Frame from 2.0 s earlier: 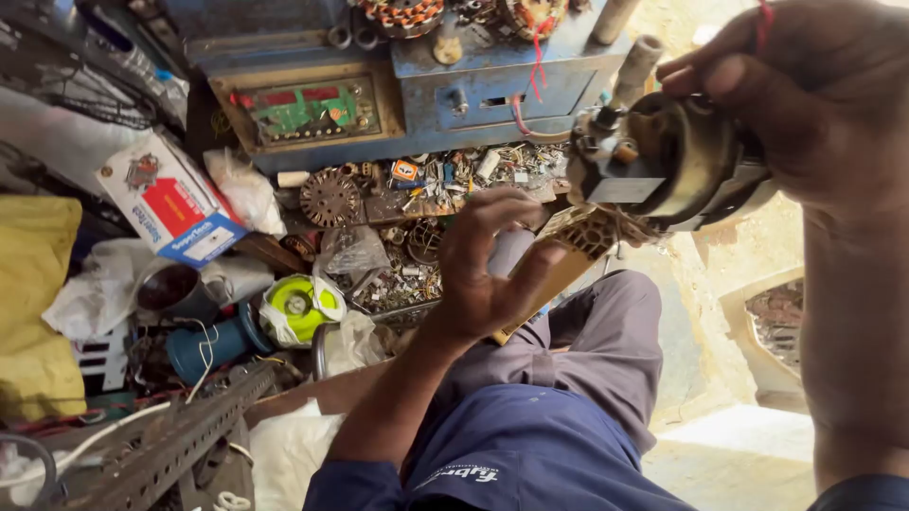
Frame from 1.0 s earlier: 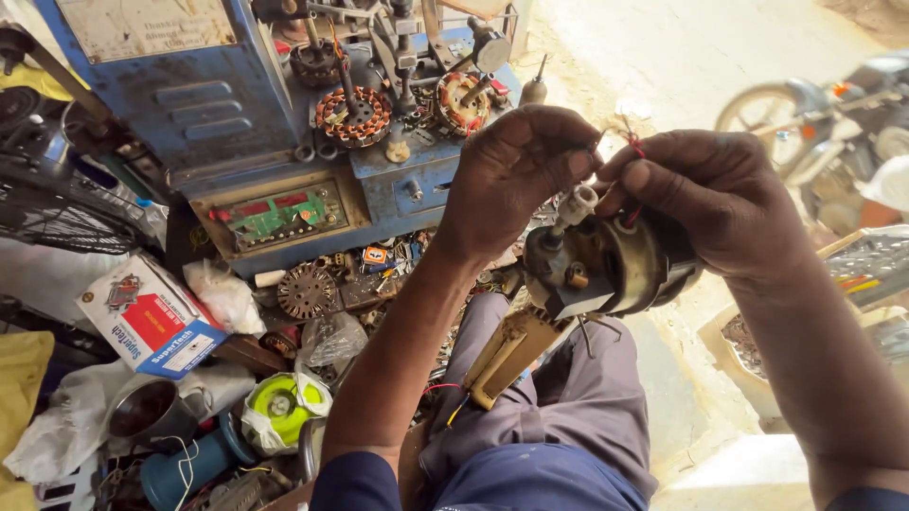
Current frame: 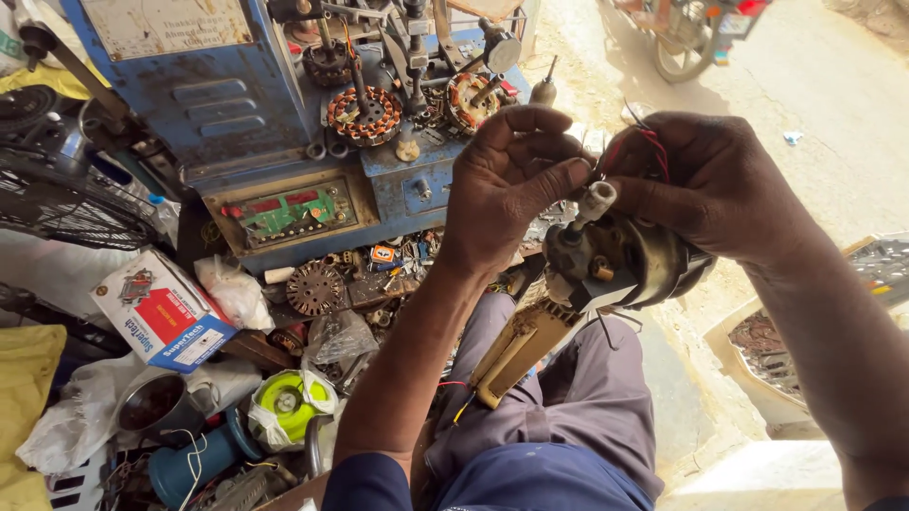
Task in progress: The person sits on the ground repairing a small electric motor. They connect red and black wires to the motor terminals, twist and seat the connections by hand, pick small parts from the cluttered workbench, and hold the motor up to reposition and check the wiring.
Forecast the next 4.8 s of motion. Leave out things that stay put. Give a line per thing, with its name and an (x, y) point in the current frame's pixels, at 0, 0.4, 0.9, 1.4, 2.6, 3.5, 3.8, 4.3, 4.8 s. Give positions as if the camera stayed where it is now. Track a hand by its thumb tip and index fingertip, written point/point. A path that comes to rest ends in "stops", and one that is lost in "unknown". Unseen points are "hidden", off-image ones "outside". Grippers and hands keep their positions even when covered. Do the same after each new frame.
fan motor with wires and beige plastic neck: (622, 261) (631, 256) (611, 270) (633, 271) (634, 285) (624, 275) (621, 271) (627, 273) (650, 307)
left hand: (578, 174)/(566, 134) (574, 174)/(559, 120) (550, 177)/(542, 149) (523, 212)/(516, 184) (648, 154)/(640, 110) (617, 188)/(626, 167) (635, 187)/(628, 161) (628, 176)/(617, 115) (615, 198)/(624, 164)
right hand: (614, 194)/(612, 179) (626, 181)/(613, 173) (654, 198)/(625, 171) (707, 185)/(676, 173) (675, 223)/(645, 208) (664, 212)/(646, 193) (662, 214)/(652, 195) (700, 211)/(705, 185) (660, 240)/(634, 208)

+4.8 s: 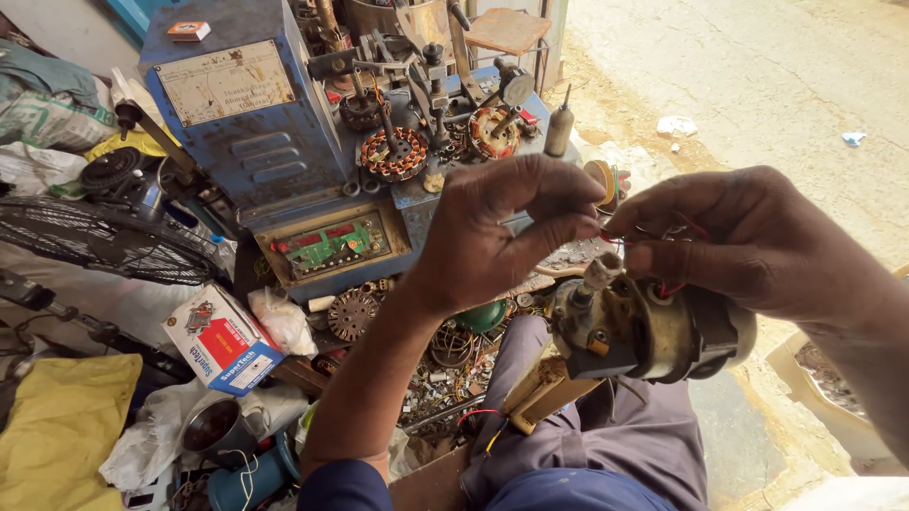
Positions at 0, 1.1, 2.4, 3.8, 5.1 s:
fan motor with wires and beige plastic neck: (642, 329) (645, 314) (647, 312) (635, 302) (641, 303)
left hand: (593, 227)/(595, 196) (576, 233)/(593, 208) (611, 235)/(615, 218) (603, 232)/(607, 217) (606, 242)/(590, 218)
right hand: (652, 263)/(626, 234) (619, 230)/(607, 228) (639, 233)/(625, 218) (634, 228)/(625, 218) (629, 234)/(622, 224)

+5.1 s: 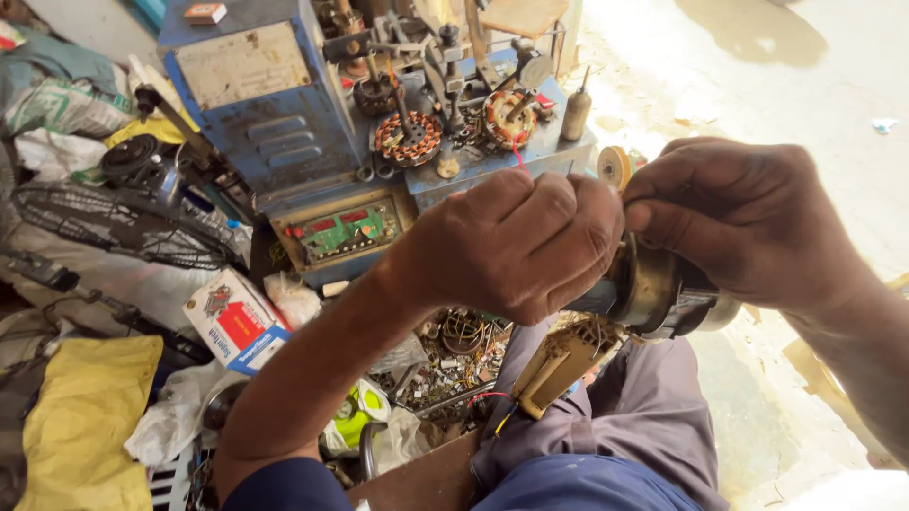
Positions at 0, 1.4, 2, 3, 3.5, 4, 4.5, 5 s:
fan motor with wires and beige plastic neck: (645, 287) (649, 268) (649, 273) (667, 275) (673, 280) (668, 274) (668, 273) (659, 278)
left hand: (610, 222)/(594, 197) (502, 231)/(506, 211) (547, 170)/(553, 154) (610, 183)/(616, 163) (612, 188)/(595, 184) (589, 198)/(597, 157) (588, 202)/(599, 180) (613, 191)/(595, 187)
right hand: (636, 216)/(629, 206) (651, 171)/(648, 169) (644, 167)/(642, 170) (645, 180)/(625, 177) (635, 195)/(618, 202) (637, 187)/(626, 197) (633, 189)/(623, 194) (626, 195)/(621, 192)

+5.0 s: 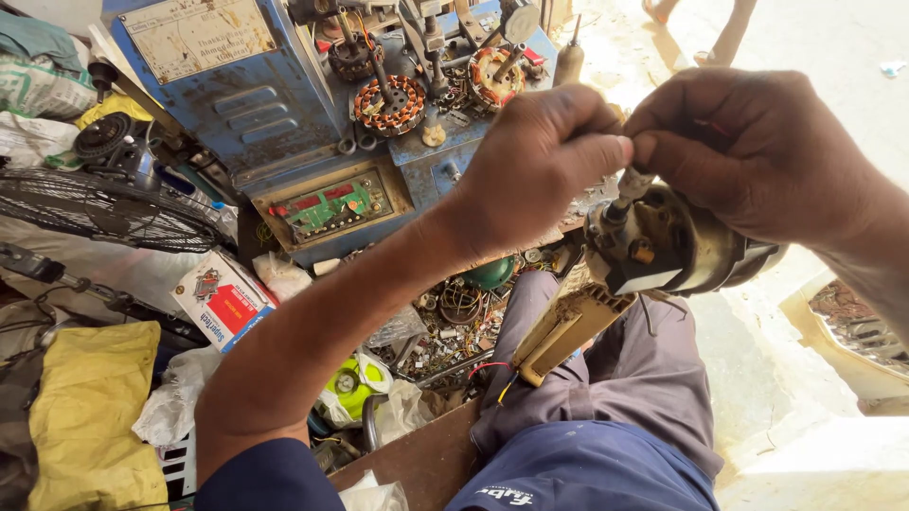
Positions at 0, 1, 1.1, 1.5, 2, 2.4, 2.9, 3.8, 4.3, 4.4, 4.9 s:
fan motor with wires and beige plastic neck: (673, 244) (687, 239) (686, 237) (677, 245) (678, 244) (680, 249) (681, 245) (693, 240) (699, 269) (705, 265) (709, 263)
left hand: (629, 147)/(610, 143) (606, 146)/(613, 104) (597, 141)/(612, 122) (614, 151)/(605, 135) (590, 147)/(604, 132) (631, 150)/(612, 152) (618, 147)/(635, 118) (647, 148)/(660, 125) (666, 143)/(682, 164) (661, 146)/(684, 158) (662, 156)/(680, 172)
right hand: (641, 151)/(635, 148) (658, 137)/(643, 148) (653, 140)/(640, 149) (648, 148)/(631, 156) (660, 140)/(635, 147) (681, 128)/(649, 138) (661, 149)/(645, 155) (696, 118)/(677, 125) (772, 82)/(713, 62) (758, 103)/(696, 86) (712, 138)/(689, 132)

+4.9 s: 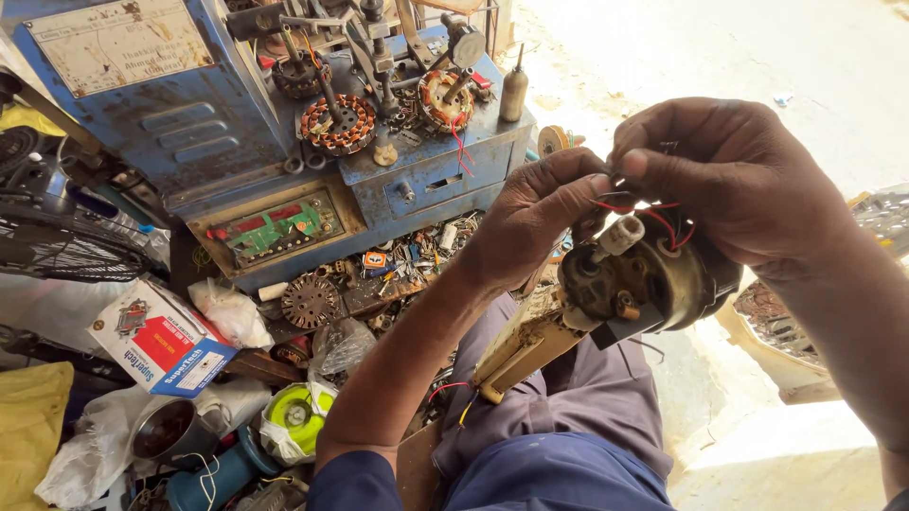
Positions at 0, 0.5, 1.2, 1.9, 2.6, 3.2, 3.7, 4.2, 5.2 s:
fan motor with wires and beige plastic neck: (646, 278) (651, 283) (648, 280) (655, 278) (655, 274) (678, 275) (612, 279) (500, 392) (487, 398)
left hand: (597, 183)/(613, 197) (594, 186)/(611, 193) (589, 182)/(598, 177) (610, 187)/(616, 174) (560, 182)/(586, 167) (711, 360)/(646, 225) (646, 359)/(583, 241) (503, 435)/(480, 355) (519, 388)/(499, 368)
right hand: (637, 167)/(617, 162) (643, 172)/(616, 152) (639, 170)/(625, 167) (640, 174)/(626, 153) (641, 170)/(633, 163) (677, 164)/(671, 160) (650, 174)/(642, 168) (513, 330)/(512, 324) (507, 365)/(503, 360)

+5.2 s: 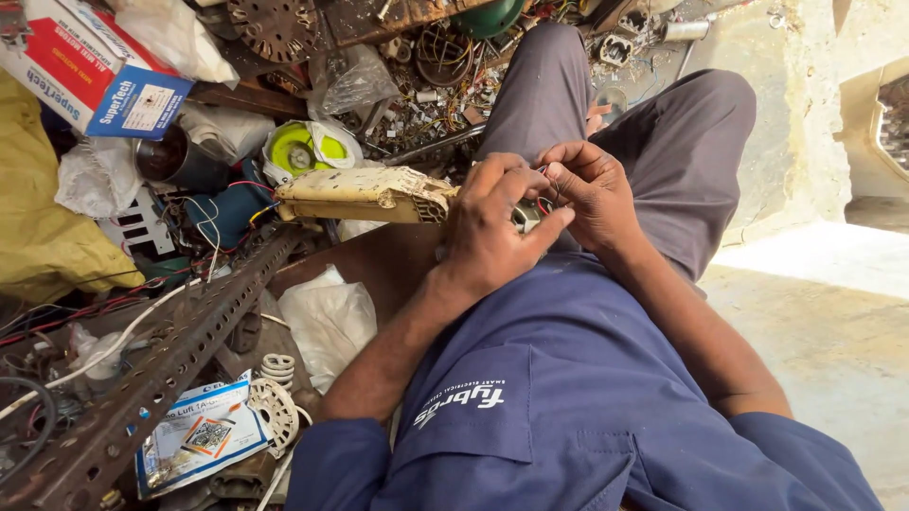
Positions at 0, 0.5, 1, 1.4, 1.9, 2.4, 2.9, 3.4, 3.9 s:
left hand: (562, 214)/(542, 182) (544, 205)/(547, 192) (539, 205)/(534, 199) (544, 208)/(527, 200) (531, 200)/(536, 192) (504, 191)/(505, 158) (532, 194)/(534, 175) (516, 179)/(514, 178) (521, 190)/(545, 194)
right hand: (554, 170)/(551, 161) (556, 177)/(558, 164) (559, 216)/(565, 197) (591, 202)/(591, 201) (568, 197)/(587, 148) (582, 168)/(557, 166) (568, 167)/(563, 157) (582, 176)/(583, 174) (583, 185)/(587, 174)

